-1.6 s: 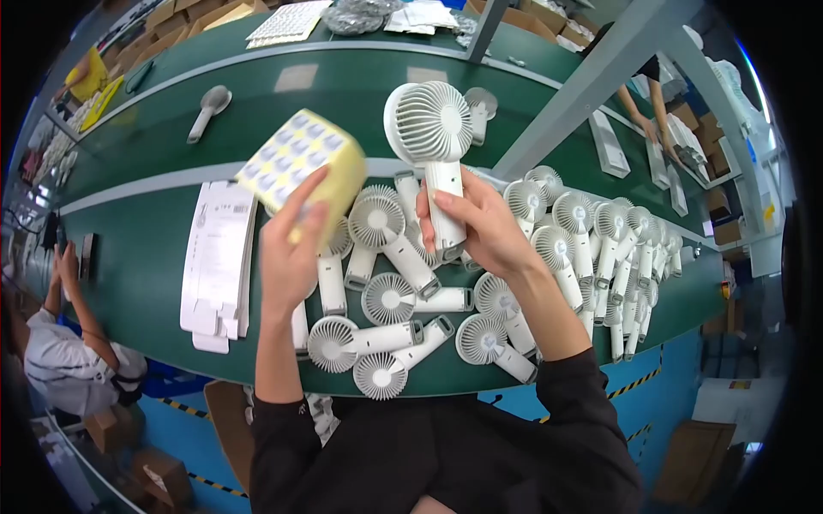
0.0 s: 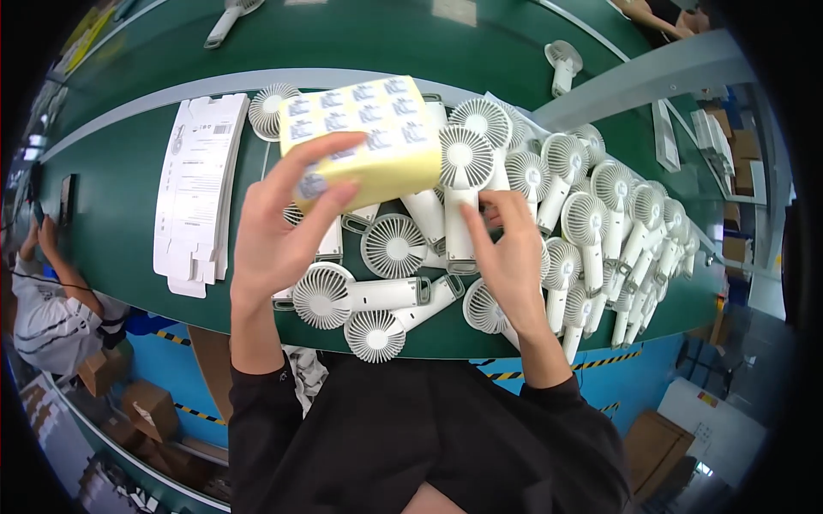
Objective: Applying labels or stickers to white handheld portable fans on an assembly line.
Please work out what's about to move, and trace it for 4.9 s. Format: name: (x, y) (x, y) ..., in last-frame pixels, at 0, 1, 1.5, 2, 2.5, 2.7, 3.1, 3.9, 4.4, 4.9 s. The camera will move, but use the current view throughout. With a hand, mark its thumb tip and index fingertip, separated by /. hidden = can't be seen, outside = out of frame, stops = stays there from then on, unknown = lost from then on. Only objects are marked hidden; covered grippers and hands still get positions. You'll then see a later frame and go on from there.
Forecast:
yellow sticker sheet: (360, 139) (272, 138) (273, 141) (274, 143) (266, 139) (273, 133) (242, 125) (224, 123) (230, 118) (284, 92)
white handheld fan: (463, 186) (461, 183) (461, 183) (461, 183) (461, 183) (465, 184) (480, 134) (515, 39) stops
white handheld fan: (231, 15) hidden hidden hidden hidden hidden hidden outside (379, 4) (485, 89)
left hand: (350, 185)/(354, 137) (230, 153)/(208, 111) unknown
right hand: (467, 211)/(477, 200) (474, 160)/(479, 151) (474, 163)/(477, 155) (474, 164)/(476, 155) (470, 159)/(479, 128) (472, 163)/(479, 126) (467, 129)/(493, 65) (323, 6)/(341, 8) (388, 25)/(381, 33) (488, 129)/(464, 109)

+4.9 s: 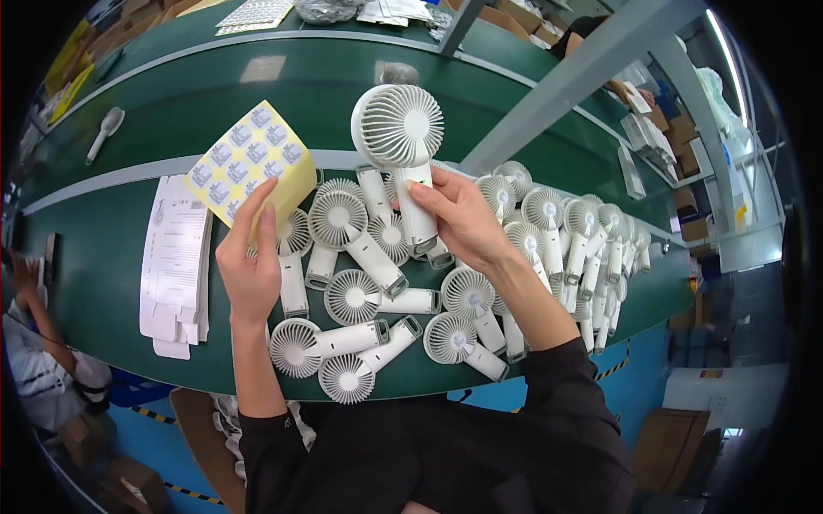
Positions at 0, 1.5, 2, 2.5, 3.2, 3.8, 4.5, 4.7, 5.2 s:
yellow sticker sheet: (252, 170) (298, 187) (324, 207) (301, 191) (352, 176) (349, 169) (363, 171) (363, 171) (360, 179)
white handheld fan: (404, 152) (402, 211) (370, 263) (370, 263) (370, 263) (402, 222) stops
left hand: (267, 209)/(272, 181) (294, 223)/(287, 187) (323, 239)/(321, 206) (316, 232)/(308, 200) (362, 215)/(338, 176) (376, 208)/(345, 166) (384, 204)/(344, 162) (384, 204)/(344, 163) (382, 202)/(353, 173)
right hand: (412, 183)/(394, 171) (399, 242)/(403, 227) (365, 221)/(361, 194) (332, 219)/(320, 198) (385, 203)/(381, 185) (420, 210)/(420, 202) (410, 203)/(412, 196) unknown

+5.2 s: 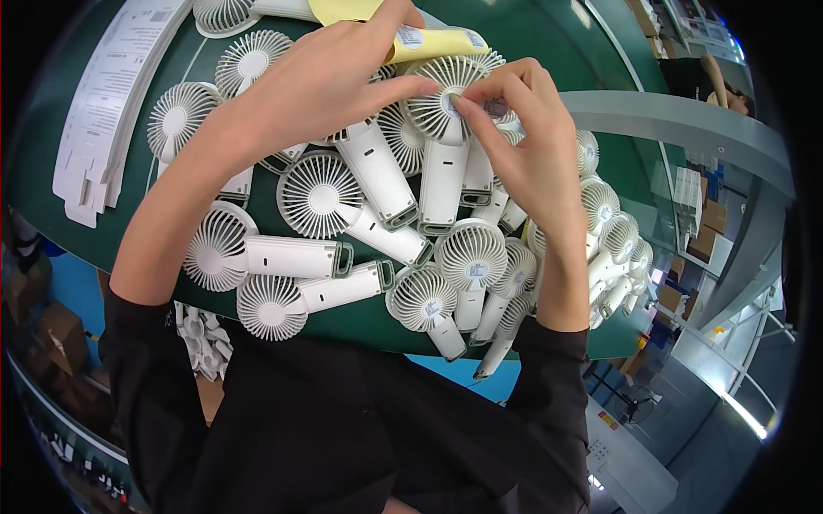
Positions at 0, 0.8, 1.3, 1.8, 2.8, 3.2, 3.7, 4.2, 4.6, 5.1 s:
yellow sticker sheet: (414, 36) (406, 32) (216, 15) (242, 28) (336, 3) (342, 5) (342, 6) (339, 8) (338, 7) outside
white handheld fan: (445, 127) (449, 133) (505, 21) (581, 42) stops
white handheld fan: (370, 161) (370, 161) (370, 161) (370, 161) (352, 115) (348, 112) (339, 109) (329, 107) (321, 101) (332, 98)
small round label sticker: (495, 108) hidden hidden outside (357, 79) (355, 79) (350, 79) (352, 81) (353, 80) (362, 78)
right hand: (468, 105)/(476, 96) (483, 121)/(529, 97) (484, 21)/(539, 10) outside (368, 78)/(354, 31) (368, 76)/(347, 31) (364, 77)/(340, 30) (363, 80)/(342, 38) (361, 83)/(346, 50) (379, 139)/(410, 105)

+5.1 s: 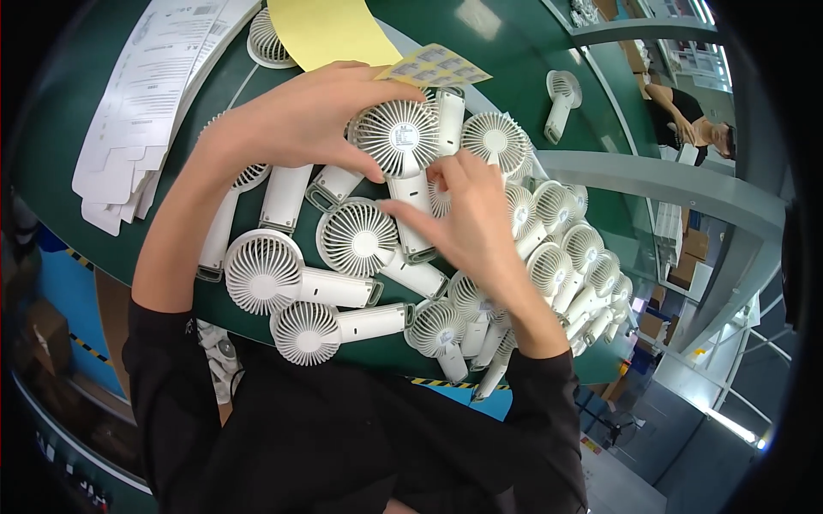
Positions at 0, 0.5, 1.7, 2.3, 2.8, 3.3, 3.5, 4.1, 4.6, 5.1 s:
yellow sticker sheet: (386, 54) outside (192, 20) (219, 27) (233, 27) (356, 14) (431, 33) outside (323, 44) (321, 34)
white handheld fan: (403, 163) (451, 129) (576, 44) (611, 125) stops
white handheld fan: hidden hidden (476, 9) outside (528, 7) (521, 91) (437, 128) (436, 132) (395, 157) (376, 241)
small round label sticker: (405, 135) (434, 103) hidden hidden hidden hidden hidden hidden hidden hidden
left hand: (366, 174)/(421, 94) (376, 131)/(429, 22) (179, 71)/(190, 45) (193, 69)/(196, 28) (222, 66)/(233, 25) (413, 139)/(421, 28) (468, 229)/(475, 139) (188, 10)/outside (306, 80)/(320, 23) (310, 119)/(330, 73)
right hand: (411, 189)/(441, 162) (425, 179)/(448, 158) (536, 54)/(549, 67) (441, 7)/(464, 16) (497, 47)/(485, 33) (479, 175)/(461, 103) (436, 212)/(416, 127) (415, 180)/(423, 150) (405, 171)/(432, 165) (309, 120)/(310, 86)

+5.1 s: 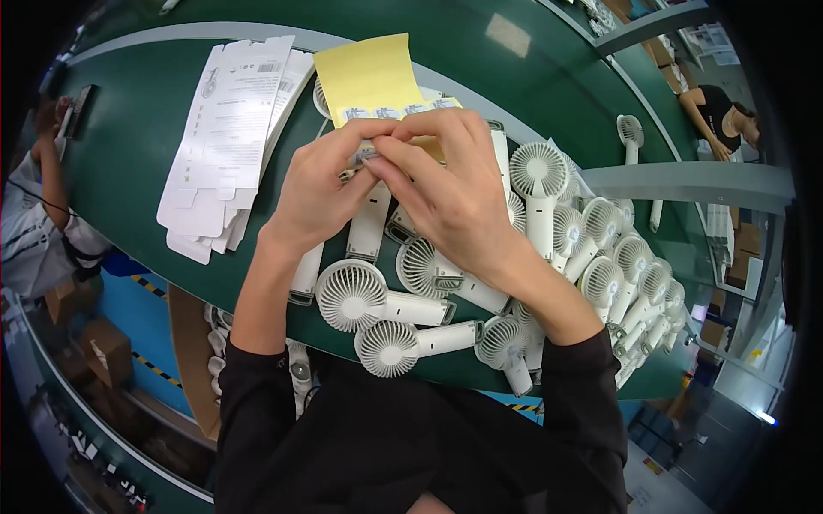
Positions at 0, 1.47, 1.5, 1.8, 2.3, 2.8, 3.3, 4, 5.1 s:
yellow sticker sheet: (383, 96) (404, 101) (402, 100) (392, 93) (381, 97) (355, 88) (328, 83) (333, 89) (340, 84)
white handheld fan: (447, 263) (450, 194) (449, 193) (443, 182) (615, 125) stops
small round label sticker: hidden (460, 167) (457, 167) (450, 153) hidden hidden hidden hidden hidden
small round label sticker: hidden hidden hidden hidden hidden (448, 120) (453, 142) stops
left hand: (384, 166)/(395, 128) (429, 175)/(398, 92) (428, 174)/(398, 92) (368, 110)/(352, 69) (374, 125)/(369, 92) (340, 104)/(334, 76) (321, 92)/(290, 58) (324, 91)/(291, 58) (334, 93)/(304, 57)
right hand: (386, 169)/(384, 144) (472, 159)/(495, 124) (473, 160)/(500, 121) (436, 185)/(466, 117) (483, 69)/(478, 43) (456, 128)/(454, 110) (459, 145)/(462, 141) (461, 144)/(464, 140) (464, 132)/(472, 128)

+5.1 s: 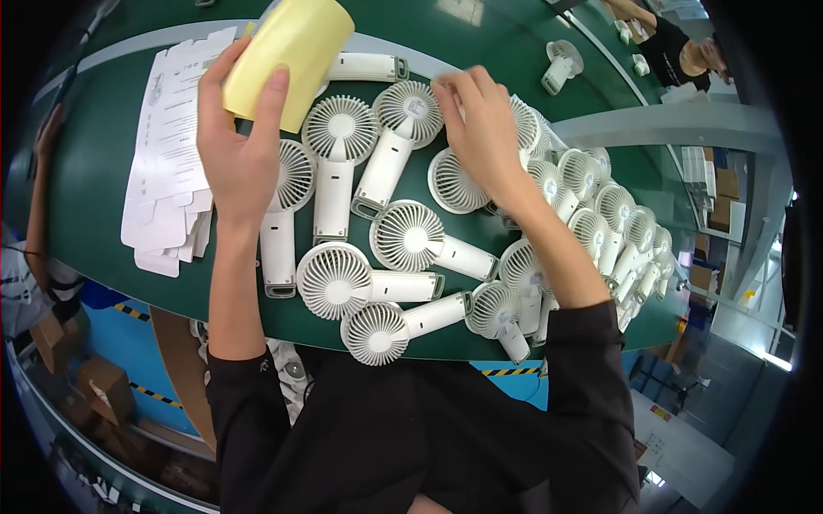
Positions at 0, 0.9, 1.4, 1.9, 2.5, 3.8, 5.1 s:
yellow sticker sheet: (289, 62) (236, 57) (244, 65) (271, 83) (282, 52) (247, 54) (221, 73)
white handheld fan: (397, 137) (477, 66) (515, 27) (483, 9) (551, 15) stops
small round label sticker: (415, 108) (468, 29) (495, 8) hidden hidden hidden hidden
small round label sticker: hidden hidden hidden hidden (344, 52) (314, 46) outside
left hand: (283, 71)/(250, 41) (209, 72)/(193, 52) (216, 78)/(196, 59) (236, 91)/(222, 70) (298, 106)/(291, 79) (282, 97)/(277, 66) (254, 108)/(247, 81)
right hand: (427, 97)/(434, 93) (460, 90)/(460, 87) (498, 68)/(501, 58) (473, 41)/(484, 35) (377, 50)/(370, 21) (337, 62)/(333, 43) outside

